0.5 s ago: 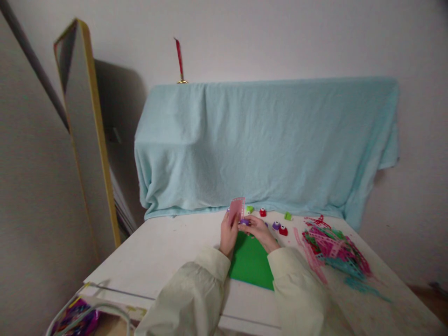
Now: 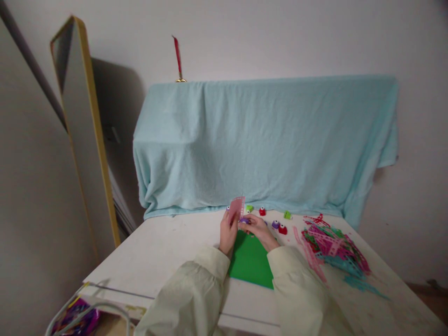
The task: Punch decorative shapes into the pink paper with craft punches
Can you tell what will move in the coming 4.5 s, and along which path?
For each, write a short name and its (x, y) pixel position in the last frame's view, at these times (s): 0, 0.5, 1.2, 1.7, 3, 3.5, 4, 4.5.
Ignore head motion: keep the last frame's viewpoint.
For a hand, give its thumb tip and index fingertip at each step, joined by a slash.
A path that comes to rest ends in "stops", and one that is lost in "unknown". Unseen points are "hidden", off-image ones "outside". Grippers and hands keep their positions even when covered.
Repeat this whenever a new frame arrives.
purple craft punch: (244, 220) (245, 219) (248, 220) (249, 218) (253, 216) (254, 217) (258, 229) (255, 229)
left hand: (237, 215)/(239, 208) (239, 217)/(241, 210) (242, 218)/(243, 214) (239, 216)/(240, 211) (241, 215)/(242, 216) (240, 215)/(242, 221) (238, 215)/(241, 224) (239, 217)/(242, 225)
right hand: (241, 224)/(242, 221) (241, 223)/(242, 221) (242, 223)/(245, 222) (244, 219)/(244, 218) (255, 210)/(251, 215) (256, 211)/(251, 215) (253, 214)/(250, 218) (247, 216)/(247, 220)

